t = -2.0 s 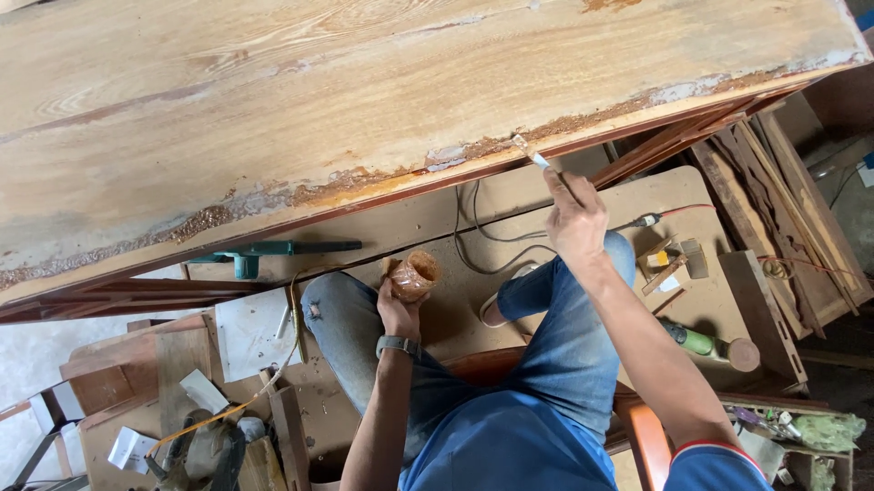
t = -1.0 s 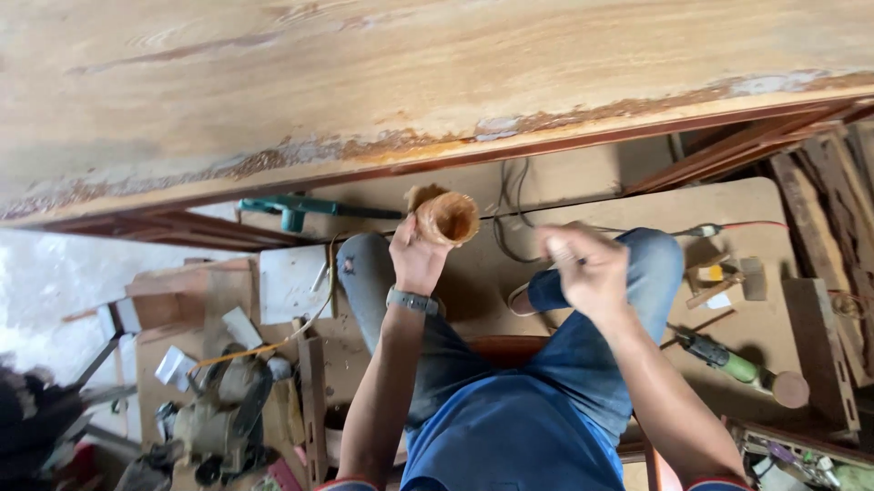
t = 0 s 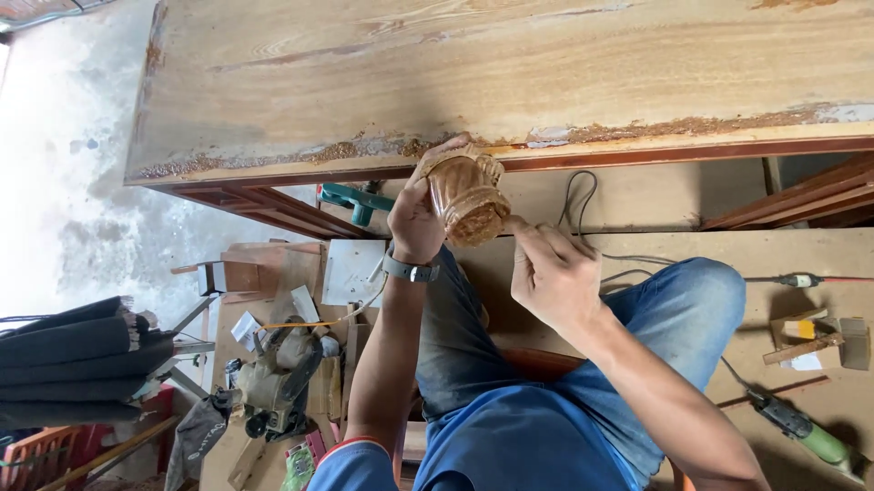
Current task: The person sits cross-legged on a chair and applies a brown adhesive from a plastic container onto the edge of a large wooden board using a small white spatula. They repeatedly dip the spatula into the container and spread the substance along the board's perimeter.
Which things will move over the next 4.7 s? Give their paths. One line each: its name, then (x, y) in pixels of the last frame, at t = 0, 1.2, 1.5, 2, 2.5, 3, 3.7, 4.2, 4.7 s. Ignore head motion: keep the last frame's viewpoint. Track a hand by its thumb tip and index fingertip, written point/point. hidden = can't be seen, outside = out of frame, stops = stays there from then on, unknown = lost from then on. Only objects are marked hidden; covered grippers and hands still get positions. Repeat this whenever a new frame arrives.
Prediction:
plastic jar of brown adhesive: (467, 199) (459, 205) (476, 196) (480, 210) (448, 218) (444, 221) (442, 220) stops
small white spatula: (508, 221) (497, 228) (529, 200) (588, 164) (551, 158) (533, 158) (567, 153) (520, 156) (517, 169)
left hand: (428, 183)/(457, 140) (428, 193)/(434, 163) (439, 195)/(445, 169) (443, 208)/(452, 188) (419, 216)/(426, 199) (417, 218)/(426, 202) stops
right hand: (529, 231)/(502, 229) (522, 232)/(512, 227) (552, 214)/(545, 205) (604, 186)/(594, 171) (567, 189)/(551, 179) (552, 200)/(530, 180) (584, 187)/(568, 173) (537, 180)/(522, 174) (540, 200)/(518, 188)

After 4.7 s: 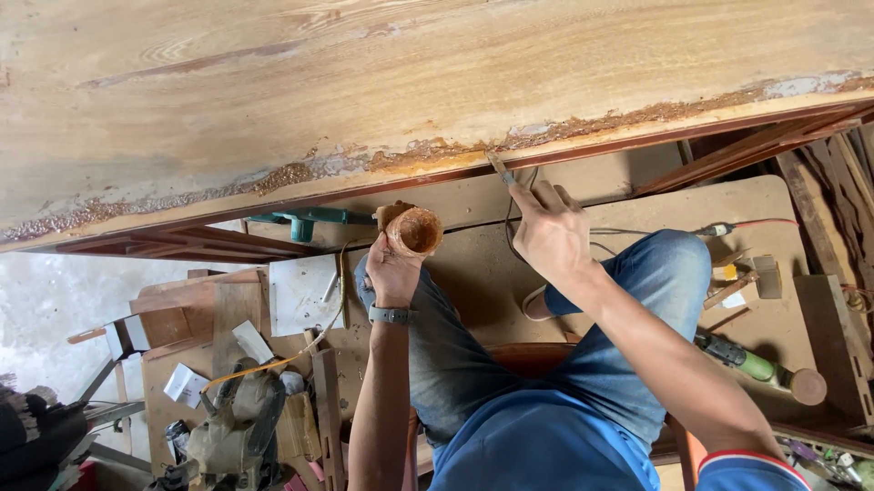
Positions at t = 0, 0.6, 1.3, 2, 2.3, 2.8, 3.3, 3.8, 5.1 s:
plastic jar of brown adhesive: (412, 232) (413, 232) (427, 237) (442, 236) (446, 244) (461, 243) (462, 211) (426, 233) (403, 254)
small white spatula: (505, 175) (513, 166) (462, 248) (469, 278) (493, 261) (468, 274) (523, 196) (516, 162) (483, 180)
left hand: (382, 235)/(395, 218) (382, 236)/(396, 219) (389, 227)/(400, 209) (409, 217)/(425, 209) (411, 220)/(434, 200) (425, 235)/(437, 183) (425, 217)/(428, 199) (395, 241)/(394, 224) (371, 259)/(383, 240)
right hand: (535, 205)/(510, 195) (547, 200)/(524, 187) (485, 250)/(468, 259) (490, 269)/(466, 281) (511, 266)/(493, 271) (487, 274)/(474, 266) (549, 207)/(543, 200) (543, 179)/(523, 176) (506, 206)/(483, 201)

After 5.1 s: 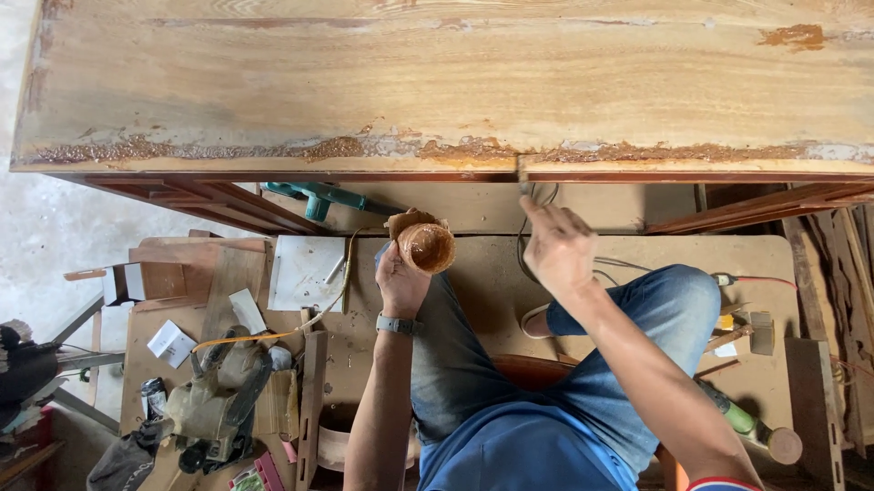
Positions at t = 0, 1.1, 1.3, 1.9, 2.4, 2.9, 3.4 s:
plastic jar of brown adhesive: (425, 245) (381, 249) (352, 262) (315, 314) (225, 408) (227, 386) (249, 329)
small white spatula: (524, 184) (398, 220) (380, 266) (303, 346) (212, 440) (237, 455) (305, 324)
left hand: (392, 245)/(407, 229) (351, 248)/(366, 234) (319, 263)/(325, 243) (272, 309)/(284, 290) (157, 411)/(167, 390) (162, 404)/(168, 374) (202, 347)/(186, 317)
right hand: (542, 214)/(520, 205) (424, 227)/(405, 228) (403, 261)/(385, 265) (310, 333)/(303, 351) (254, 428)/(237, 445) (245, 444)/(251, 457) (321, 317)/(306, 317)

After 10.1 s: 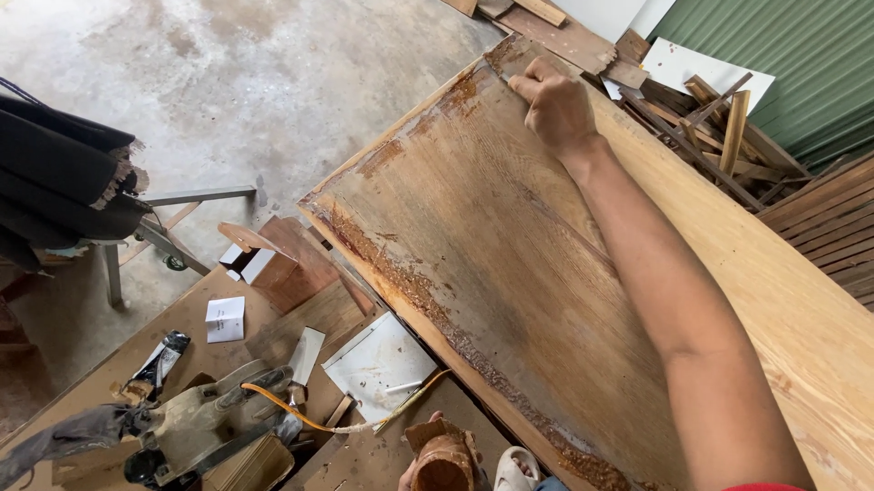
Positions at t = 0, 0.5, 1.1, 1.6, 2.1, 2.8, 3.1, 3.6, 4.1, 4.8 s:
plastic jar of brown adhesive: hidden hidden (387, 441) (367, 440) outside (408, 467) (400, 471) (409, 477) (333, 470) (323, 473)
small white spatula: (503, 75) (501, 83) (451, 170) (384, 472) outside (474, 360) (439, 179) (414, 157) (355, 302) outside
right hand: (524, 84)/(512, 83) (534, 88)/(511, 80) (490, 176)/(480, 179) (436, 461)/(396, 470) outside (502, 372)/(493, 363) (466, 199)/(452, 192) (442, 158)/(421, 159) (390, 303)/(386, 308) outside

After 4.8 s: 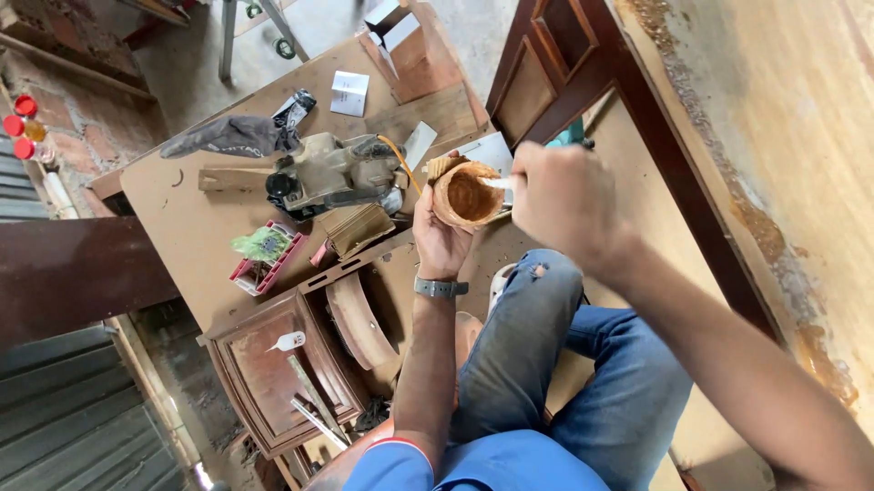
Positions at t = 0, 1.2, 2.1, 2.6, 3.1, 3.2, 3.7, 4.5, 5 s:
plastic jar of brown adhesive: (467, 194) (464, 206) (467, 212) (507, 212) (562, 228) (572, 237) (565, 243) (567, 243) (565, 213)
small white spatula: (501, 183) hidden (496, 237) (534, 240) (667, 218) (720, 190) (733, 78) (726, 120) (760, 170)
left hand: (423, 182)/(448, 157) (447, 196)/(473, 174) (440, 206)/(444, 154) (480, 200)/(482, 156) (531, 214)/(563, 210) (544, 226)/(576, 224) (549, 224)/(589, 217) (555, 221)/(593, 211) (544, 190)/(580, 177)
right hand: (523, 176)/(523, 183) (450, 235)/(452, 235) (509, 235)/(507, 240) (532, 239)/(535, 240) (683, 240)/(681, 222) (726, 213)/(724, 200) (762, 87)/(740, 75) (799, 108)/(750, 114) (846, 168)/(796, 186)

